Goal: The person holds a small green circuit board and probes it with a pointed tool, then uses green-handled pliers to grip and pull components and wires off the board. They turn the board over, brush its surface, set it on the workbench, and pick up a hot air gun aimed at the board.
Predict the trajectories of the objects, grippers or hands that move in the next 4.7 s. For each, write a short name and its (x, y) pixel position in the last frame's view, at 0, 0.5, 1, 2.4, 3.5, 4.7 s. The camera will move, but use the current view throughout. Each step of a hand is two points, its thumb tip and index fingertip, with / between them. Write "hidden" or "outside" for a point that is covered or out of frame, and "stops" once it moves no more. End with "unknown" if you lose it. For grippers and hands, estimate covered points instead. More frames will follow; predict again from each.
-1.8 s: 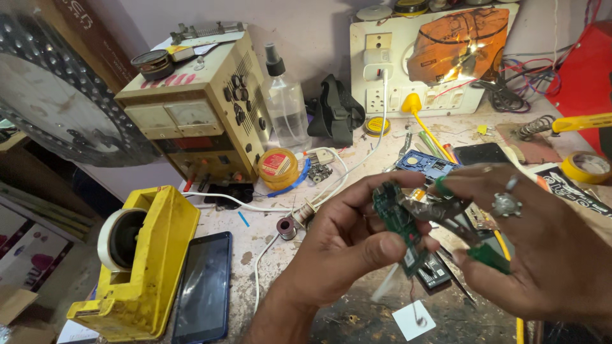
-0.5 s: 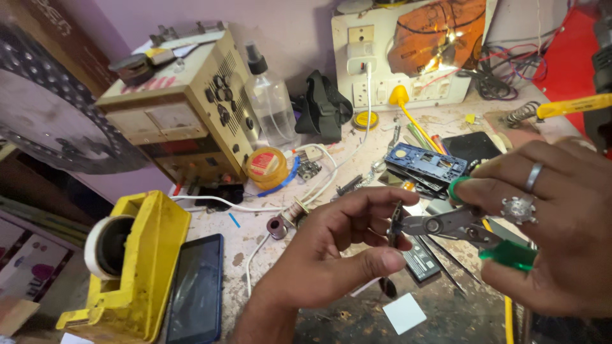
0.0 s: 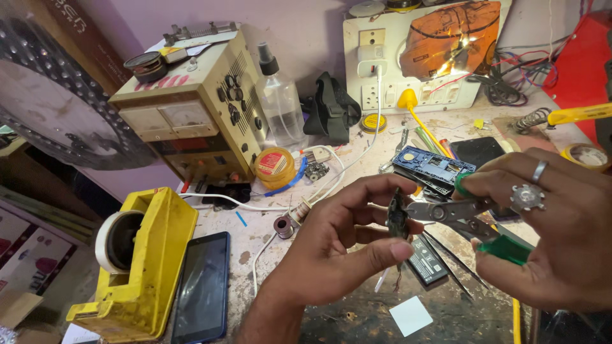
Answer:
small green circuit board: (397, 218) (389, 213) (393, 205) (389, 220) (391, 214) (386, 212)
green-handled pliers: (456, 216) (446, 213) (451, 207) (446, 222) (446, 214) (437, 220)
left hand: (407, 250)/(409, 191) (397, 241)/(402, 180) (404, 244)/(401, 179) (392, 250)/(402, 187) (397, 245)/(399, 190) (397, 246)/(386, 187)
right hand: (482, 244)/(471, 183) (460, 255)/(451, 196) (470, 241)/(465, 163) (473, 259)/(461, 196) (460, 256)/(452, 186) (462, 260)/(463, 192)

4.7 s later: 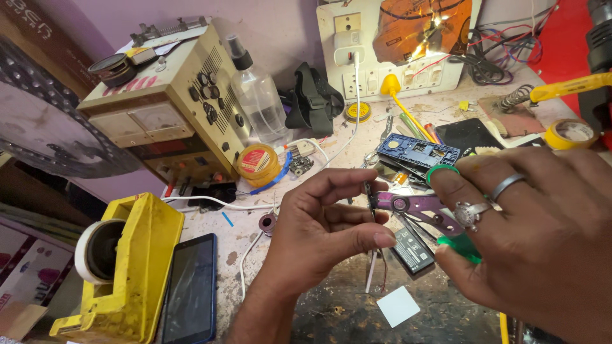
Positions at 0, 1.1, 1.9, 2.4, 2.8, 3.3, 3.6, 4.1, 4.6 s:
small green circuit board: (371, 203) (374, 211) (377, 208) (375, 209) (374, 213) (372, 215) (372, 216) (370, 228) (371, 202)
green-handled pliers: (423, 207) (439, 192) (428, 208) (424, 211) (420, 213) (421, 215) (423, 217) (434, 220) (428, 199)
left hand: (383, 237)/(371, 177) (369, 226)/(373, 166) (395, 243)/(380, 177) (393, 247)/(378, 179) (391, 246)/(377, 182) (388, 249)/(378, 185) (382, 254)/(379, 188) (371, 256)/(387, 192) (378, 228)/(375, 166)
right hand: (450, 246)/(447, 177) (456, 227)/(455, 154) (466, 244)/(452, 171) (461, 249)/(449, 180) (452, 239)/(446, 183) (456, 243)/(447, 186) (459, 248)/(444, 185) (462, 246)/(441, 178) (454, 231)/(452, 165)

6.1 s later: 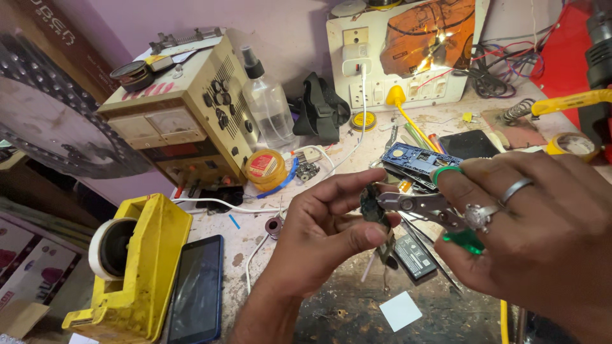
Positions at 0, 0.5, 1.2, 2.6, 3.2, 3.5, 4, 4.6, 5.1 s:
small green circuit board: (373, 210) (373, 224) (377, 224) (387, 216) (389, 218) (390, 215) (387, 209) (379, 193) (376, 191)
green-handled pliers: (427, 206) (430, 212) (431, 210) (435, 205) (438, 207) (437, 204) (441, 199) (431, 198) (428, 206)
left hand: (382, 233)/(380, 175) (367, 242)/(383, 182) (357, 231)/(383, 177) (389, 244)/(383, 176) (389, 246)/(385, 174) (389, 244)/(387, 175) (399, 243)/(396, 172) (398, 204)/(390, 171) (377, 194)/(389, 177)
right hand: (446, 235)/(448, 178) (443, 250)/(442, 187) (443, 247)/(438, 186) (436, 238)/(446, 181) (445, 252)/(437, 196) (439, 248)/(436, 187) (453, 220)/(457, 168) (448, 223)/(460, 176) (437, 227)/(456, 183)

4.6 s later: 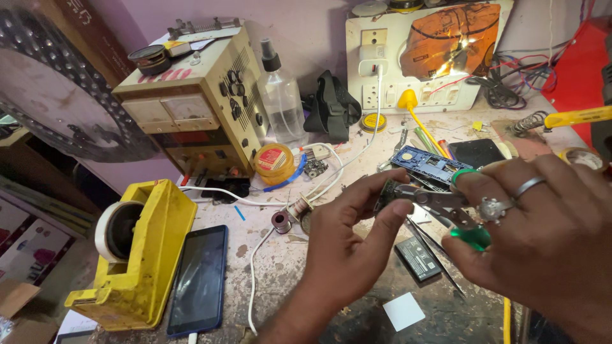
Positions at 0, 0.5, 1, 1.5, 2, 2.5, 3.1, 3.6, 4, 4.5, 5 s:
small green circuit board: (387, 194) (386, 191) (385, 192) (389, 202) (394, 205) (386, 187) (387, 186) (389, 188) (390, 189) (381, 198) (391, 217)
green-handled pliers: (438, 203) (435, 210) (433, 210) (436, 208) (439, 206) (440, 198) (439, 200) (438, 209) (432, 212) (432, 215) (443, 218)
left hand: (406, 206)/(400, 172) (387, 194)/(399, 179) (378, 188)/(387, 184) (377, 188)/(382, 187) (382, 189)/(397, 187) (383, 190)/(390, 168) (387, 200)/(392, 169) (389, 204)/(402, 172) (386, 194)/(390, 176) (379, 188)/(378, 187) (386, 199)/(397, 198)
right hand: (454, 228)/(469, 183) (442, 231)/(465, 189) (439, 237)/(464, 193) (440, 242)/(458, 192) (438, 241)/(449, 192) (440, 236)/(465, 179) (443, 237)/(468, 185) (448, 244)/(468, 191) (440, 245)/(464, 196) (438, 248)/(457, 202) (448, 249)/(453, 198)

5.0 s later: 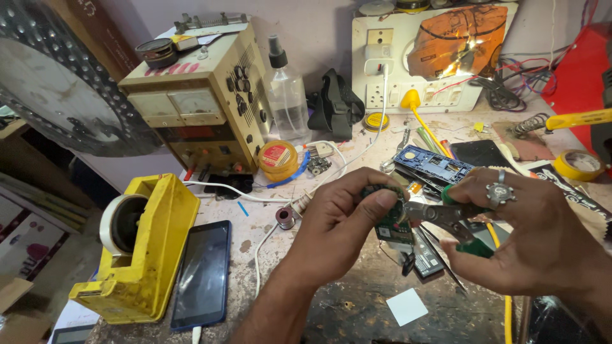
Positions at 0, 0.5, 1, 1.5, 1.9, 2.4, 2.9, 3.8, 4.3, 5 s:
small green circuit board: (395, 214) (389, 192) (392, 188) (387, 193) (388, 194) (378, 180) (375, 177) (375, 175) (385, 182) (389, 191)
green-handled pliers: (445, 217) (445, 203) (450, 200) (443, 207) (442, 208) (432, 214) (428, 210) (433, 206) (441, 196) (445, 198)
left hand: (391, 196)/(400, 196) (390, 204)/(401, 165) (390, 204)/(401, 168) (384, 190)/(395, 176) (384, 194)/(392, 179) (371, 188)/(381, 168) (380, 182)/(385, 167) (382, 185)/(379, 162) (381, 186)/(376, 178) (383, 187)/(402, 169)
right hand: (449, 247)/(455, 197) (445, 241)/(454, 194) (445, 243)/(457, 188) (441, 248)/(455, 189) (446, 246)/(457, 188) (434, 248)/(456, 202) (426, 245)/(459, 201) (442, 229)/(467, 194) (436, 227)/(472, 187) (448, 226)/(473, 174)

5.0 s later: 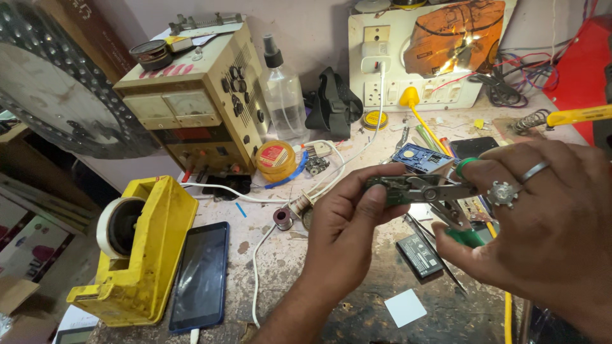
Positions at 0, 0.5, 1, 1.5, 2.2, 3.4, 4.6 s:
small green circuit board: (387, 190) (392, 194) (397, 200) (389, 195) (390, 199) (400, 215) (391, 204)
green-handled pliers: (444, 197) (443, 202) (447, 205) (446, 206) (444, 210) (444, 230) (454, 218)
left hand: (380, 187)/(400, 168) (402, 204)/(398, 161) (419, 231)/(403, 156) (410, 223)/(393, 150) (410, 226)/(394, 154) (423, 251)/(411, 191) (401, 218)/(414, 201)
right hand: (447, 225)/(472, 173) (443, 231)/(466, 182) (439, 241)/(465, 188) (439, 245)/(464, 189) (440, 250)/(458, 197) (431, 274)/(437, 235) (446, 251)/(468, 209)

